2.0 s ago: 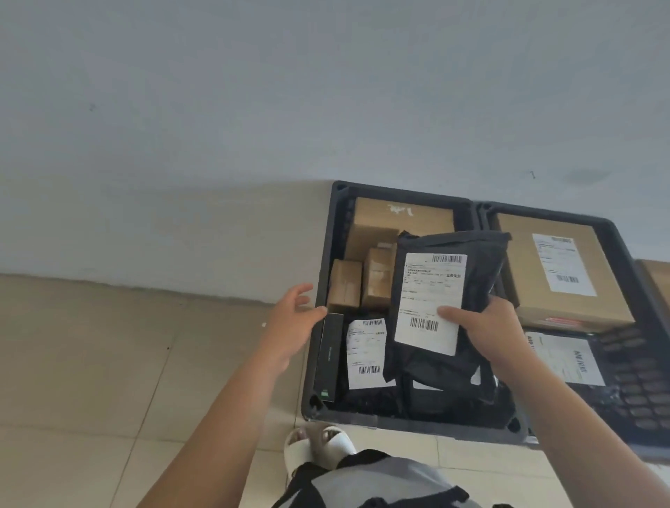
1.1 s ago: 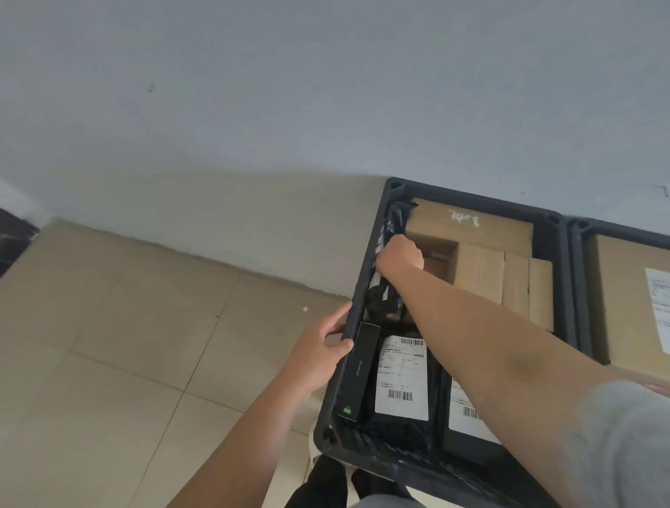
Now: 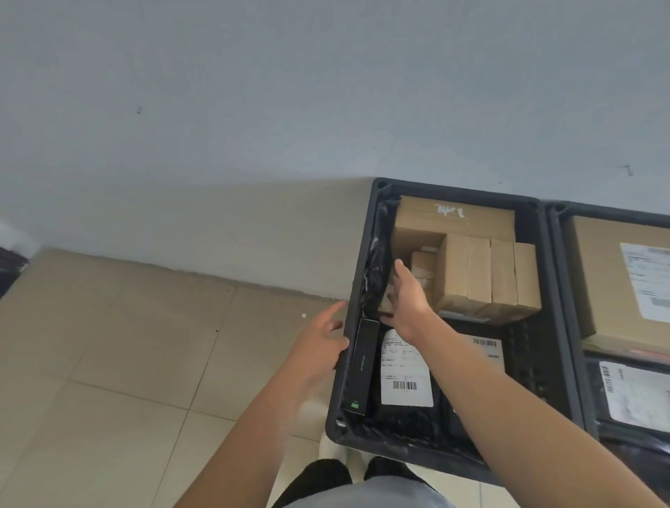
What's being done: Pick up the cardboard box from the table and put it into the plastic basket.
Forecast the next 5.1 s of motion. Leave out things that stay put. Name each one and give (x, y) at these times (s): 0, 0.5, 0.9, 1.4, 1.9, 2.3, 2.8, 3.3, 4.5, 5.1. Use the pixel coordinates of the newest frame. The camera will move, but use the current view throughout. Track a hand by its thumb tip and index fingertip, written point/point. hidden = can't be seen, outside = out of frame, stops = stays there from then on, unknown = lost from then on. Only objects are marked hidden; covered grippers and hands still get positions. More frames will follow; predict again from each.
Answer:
left hand: (347, 336)/(349, 296) (403, 342)/(415, 329) (600, 464)/(632, 460) outside outside outside outside outside outside outside
right hand: (393, 260)/(391, 271) (490, 374)/(475, 360) outside outside outside unknown

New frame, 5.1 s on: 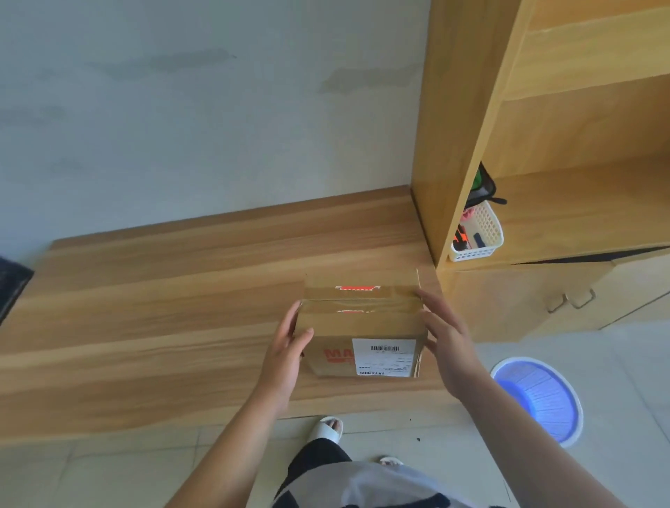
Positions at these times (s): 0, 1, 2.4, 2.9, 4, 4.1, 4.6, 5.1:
cardboard box with red lettering: (362, 330) (360, 336) (308, 296) (323, 315) outside outside outside outside
left hand: (313, 327)/(304, 297) (261, 403)/(244, 378) (215, 419)/(184, 323) (239, 441)/(212, 340) outside outside outside outside
right hand: (420, 312)/(411, 288) (334, 361)/(297, 294) (403, 281)/(372, 246) (423, 305)/(386, 271) outside outside outside outside

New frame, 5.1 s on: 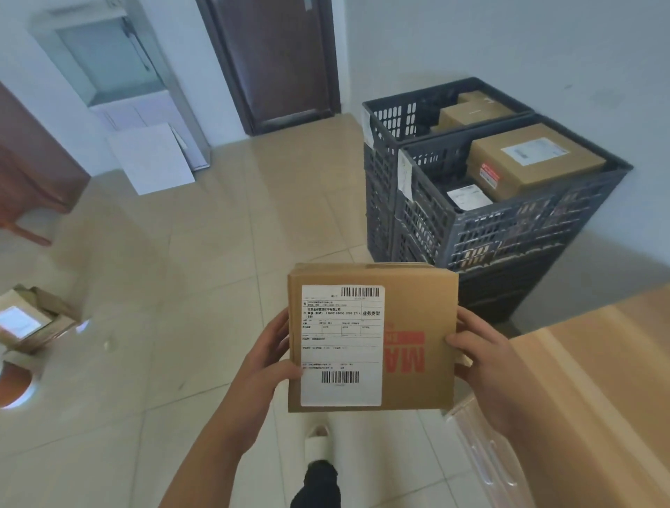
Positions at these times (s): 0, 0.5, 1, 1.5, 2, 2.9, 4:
cardboard box with red lettering: (373, 337) (314, 182) (339, 124) (379, 67) (406, 91) (415, 115) (406, 94)
left hand: (298, 376)/(305, 311) (260, 199)/(274, 170) (298, 131)/(310, 112) (346, 67)/(356, 68) (395, 76)/(398, 85) (403, 110)/(411, 115) (403, 76)/(410, 75)
right hand: (448, 338)/(433, 303) (367, 186)/(359, 166) (378, 128)/(376, 117) (421, 54)/(412, 71) (426, 90)/(431, 97) (419, 118)/(431, 117) (420, 92)/(439, 86)

